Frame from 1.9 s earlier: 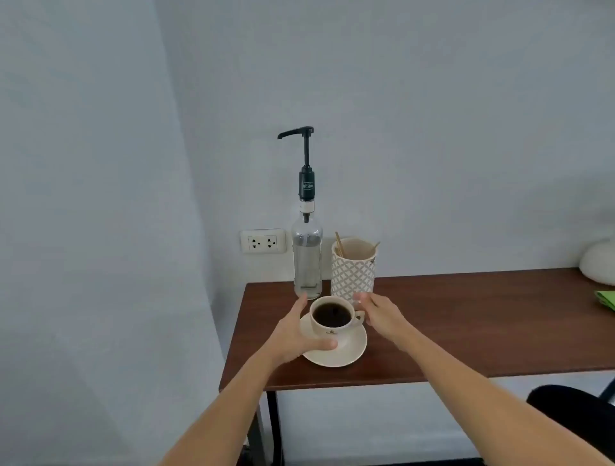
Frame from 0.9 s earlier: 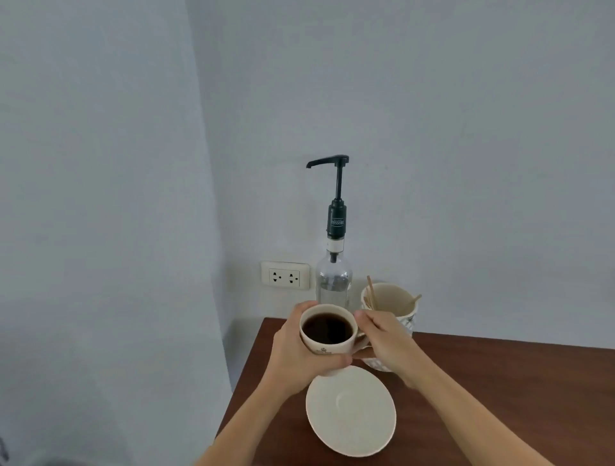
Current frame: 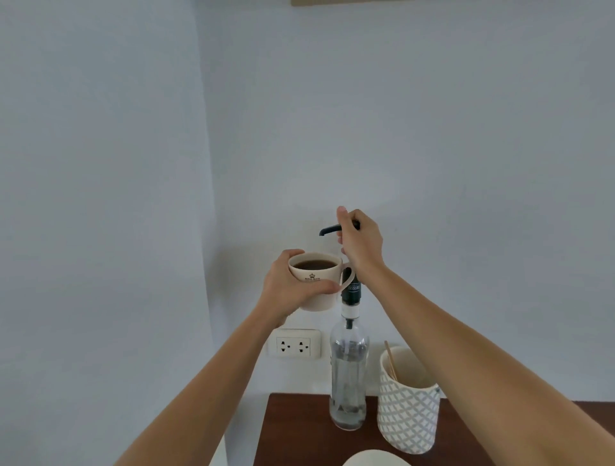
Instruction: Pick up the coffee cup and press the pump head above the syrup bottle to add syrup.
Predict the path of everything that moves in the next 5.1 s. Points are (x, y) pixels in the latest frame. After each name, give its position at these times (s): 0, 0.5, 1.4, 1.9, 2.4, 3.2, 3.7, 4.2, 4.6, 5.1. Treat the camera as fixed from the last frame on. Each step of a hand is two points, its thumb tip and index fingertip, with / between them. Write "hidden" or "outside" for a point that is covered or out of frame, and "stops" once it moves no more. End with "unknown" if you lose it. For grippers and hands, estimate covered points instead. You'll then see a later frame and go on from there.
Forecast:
left hand: (339, 287)/(309, 253) (339, 275)/(310, 246) (339, 272)/(311, 244) stops
right hand: (342, 204)/(341, 230) (347, 220)/(340, 233) (348, 224)/(343, 238) (348, 225)/(342, 238) (349, 228)/(344, 240) (347, 222)/(340, 234) (349, 224)/(339, 236) (349, 227)/(343, 239) (349, 229)/(343, 243) (349, 233)/(344, 247)

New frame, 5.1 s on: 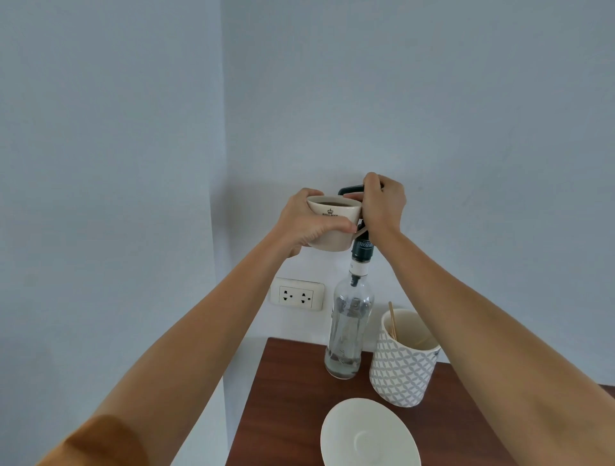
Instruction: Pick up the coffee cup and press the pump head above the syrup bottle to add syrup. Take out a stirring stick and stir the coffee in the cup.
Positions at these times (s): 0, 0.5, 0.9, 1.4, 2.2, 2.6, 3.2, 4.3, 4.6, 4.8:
white coffee cup: (332, 220) (333, 220) (339, 266) (368, 376) (376, 428) stops
wooden stirring stick: hidden hidden hidden hidden hidden hidden hidden (411, 398) (390, 385) (411, 406)
dark green syrup pump head: (363, 188) (363, 177) stops
left hand: (360, 225)/(330, 196) (361, 226)/(329, 194) (371, 284)/(336, 237) (399, 422)/(366, 350) outside/(379, 400) outside/(372, 395) outside/(368, 397) stops
right hand: (370, 186)/(362, 200) (380, 171)/(379, 191) (381, 241)/(362, 262) (412, 356)/(392, 374) (413, 413)/(394, 423) (405, 348)/(415, 343) (404, 320)/(408, 324) (431, 344)/(432, 356) (390, 372)/(397, 384) (413, 378)/(421, 387)

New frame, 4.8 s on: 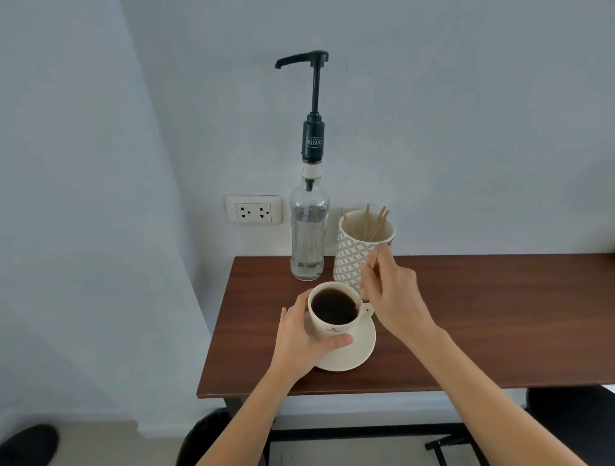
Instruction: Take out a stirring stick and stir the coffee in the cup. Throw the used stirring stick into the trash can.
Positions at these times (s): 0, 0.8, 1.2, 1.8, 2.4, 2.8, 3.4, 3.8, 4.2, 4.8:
wooden stirring stick: (363, 285) (363, 288) (364, 289) (351, 274) (346, 281) (355, 279) (358, 283) (377, 277) (404, 263) (160, 353)
left hand: (356, 337)/(328, 288) (354, 336)/(326, 288) (354, 337)/(326, 289) (355, 338)/(327, 289) (353, 338)/(329, 291) (355, 339)/(330, 292) (355, 337)/(325, 288) (358, 336)/(330, 287) (345, 317)/(306, 276) (113, 322)/(107, 306)
right hand: (365, 263)/(371, 269) (365, 263)/(365, 264) (365, 263)/(363, 263) (354, 257)/(351, 257) (357, 263)/(354, 262) (364, 258)/(360, 257) (365, 260)/(363, 258) (387, 260)/(388, 260) (434, 242)/(437, 245) (189, 337)/(177, 342)

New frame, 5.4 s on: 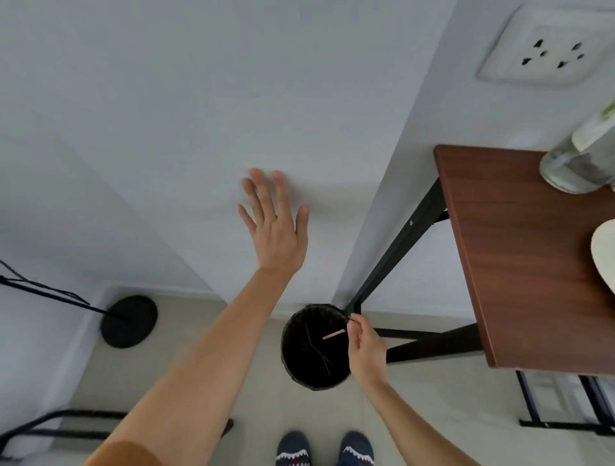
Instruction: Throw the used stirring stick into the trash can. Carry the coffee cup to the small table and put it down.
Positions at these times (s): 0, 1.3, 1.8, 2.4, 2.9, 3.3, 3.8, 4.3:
white saucer: (606, 254) (606, 254) outside outside outside outside hidden hidden
left hand: (301, 206)/(271, 175) outside outside outside outside unknown
right hand: (353, 325)/(350, 320) outside outside outside outside outside unknown

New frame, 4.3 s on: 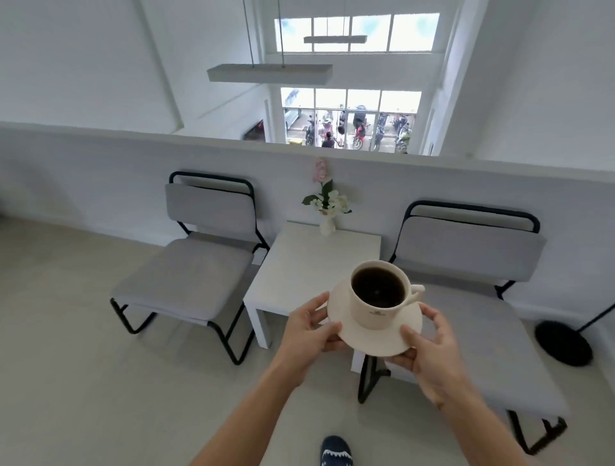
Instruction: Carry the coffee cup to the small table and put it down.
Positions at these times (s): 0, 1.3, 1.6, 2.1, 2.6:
white coffee cup: (378, 294) (312, 241) (315, 262) (315, 273) (314, 273)
white saucer: (375, 316) (310, 247) (313, 267) (312, 277) (313, 276)
left hand: (339, 327)/(331, 294) (295, 249)/(296, 239) (297, 268)/(299, 259) (298, 279)/(299, 271) (301, 277)/(299, 269)
right hand: (401, 327)/(410, 304) (319, 252)/(328, 246) (322, 274)/(329, 267) (323, 284)/(328, 277) (323, 283)/(329, 276)

